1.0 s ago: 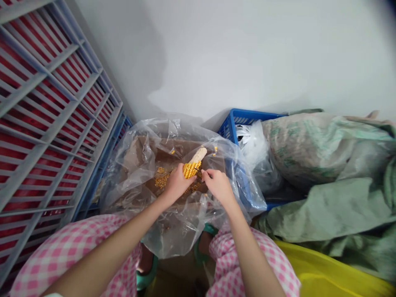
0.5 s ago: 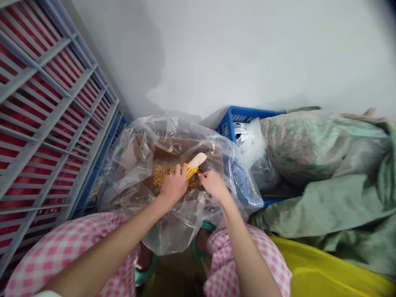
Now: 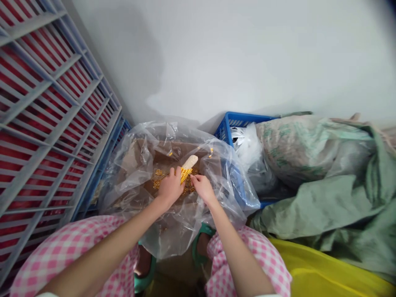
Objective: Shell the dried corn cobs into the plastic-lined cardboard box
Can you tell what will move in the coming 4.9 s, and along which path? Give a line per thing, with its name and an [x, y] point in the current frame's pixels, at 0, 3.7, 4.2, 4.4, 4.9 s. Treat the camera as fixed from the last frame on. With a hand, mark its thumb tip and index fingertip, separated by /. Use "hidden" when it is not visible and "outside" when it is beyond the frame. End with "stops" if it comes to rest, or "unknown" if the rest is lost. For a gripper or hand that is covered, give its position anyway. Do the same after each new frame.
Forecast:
partly shelled yellow corn cob: [185, 171] [185, 179] [193, 168] [187, 163] [191, 167]
small green-handled metal tool: [191, 176] hidden hidden [198, 169] [203, 157]
left hand: [182, 182]/[180, 171] [217, 213]/[216, 205] [177, 156]/[184, 163] [192, 167]/[190, 161] [193, 181]/[187, 171]
right hand: [191, 175]/[192, 186] [178, 185]/[178, 175] [197, 156]/[193, 159] [204, 155]/[192, 164] [190, 155]/[194, 157]

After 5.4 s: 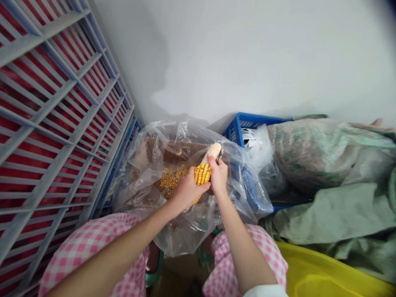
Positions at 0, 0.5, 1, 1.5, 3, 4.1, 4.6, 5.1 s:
partly shelled yellow corn cob: [204, 171] [206, 173] [204, 171] [195, 160] [194, 170] [206, 172] [205, 174] [203, 175]
left hand: [209, 184]/[201, 175] [214, 179]/[210, 172] [210, 175]/[208, 173] [203, 163]/[199, 160] [200, 174]/[193, 176] [209, 171]/[210, 175] [207, 170]/[210, 178] [210, 172]/[206, 173]
right hand: [209, 156]/[207, 163] [216, 152]/[211, 155] [234, 150]/[213, 157] [216, 159]/[212, 167] [202, 170]/[204, 176] [225, 152]/[220, 153] [221, 150]/[207, 157] [211, 153]/[206, 157]

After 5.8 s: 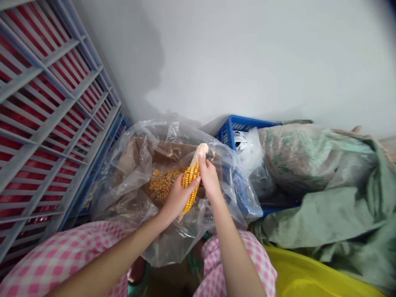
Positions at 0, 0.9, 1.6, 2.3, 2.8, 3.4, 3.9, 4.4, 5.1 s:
partly shelled yellow corn cob: [192, 177] [193, 175] [190, 171] [192, 174] [192, 171] [186, 173] [183, 175] [178, 166] [182, 162]
left hand: [200, 177]/[195, 176] [199, 175]/[194, 175] [196, 185]/[190, 174] [191, 166]/[203, 182] [188, 164]/[196, 172] [178, 164]/[191, 175] [175, 166]/[190, 175] [171, 159]/[187, 171] [174, 157]/[189, 166]
right hand: [204, 155]/[196, 163] [209, 155]/[196, 166] [193, 159]/[194, 171] [209, 157]/[192, 160] [196, 159]/[191, 166] [195, 158]/[190, 165] [189, 163]/[186, 177] [202, 158]/[197, 161] [205, 161]/[198, 162]

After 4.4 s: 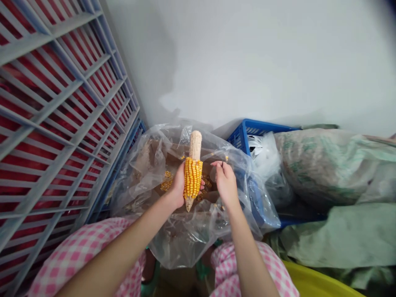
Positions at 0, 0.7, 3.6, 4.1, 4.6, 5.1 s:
partly shelled yellow corn cob: [193, 169] [197, 166] hidden hidden [191, 180] [194, 172]
right hand: [217, 163]/[212, 166] [220, 166]/[213, 166] [213, 186]/[217, 202] [210, 189]/[217, 202] [202, 182]/[203, 192] [202, 178]/[199, 191]

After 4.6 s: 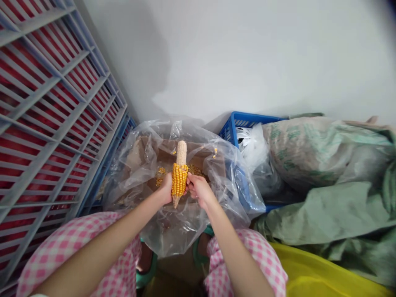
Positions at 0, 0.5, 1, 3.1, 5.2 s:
partly shelled yellow corn cob: [179, 172] [181, 164] [180, 166] hidden hidden
left hand: [178, 170]/[189, 173] [175, 155]/[185, 163] [173, 157]/[187, 168] unknown
right hand: [188, 173]/[189, 183] [189, 169]/[187, 182] [197, 168]/[199, 179] [194, 160]/[193, 170] [195, 175]/[194, 182]

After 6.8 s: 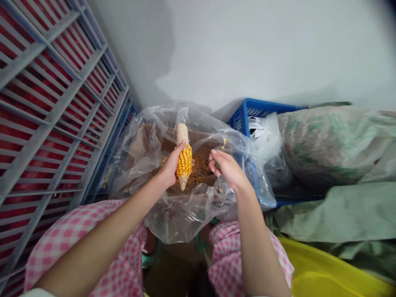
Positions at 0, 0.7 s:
partly shelled yellow corn cob: [183, 155] [192, 153]
small green-handled metal tool: [217, 164] [207, 175]
left hand: [183, 143]/[191, 151] [195, 149]/[204, 148]
right hand: [211, 150]/[210, 160] [202, 164]/[201, 161]

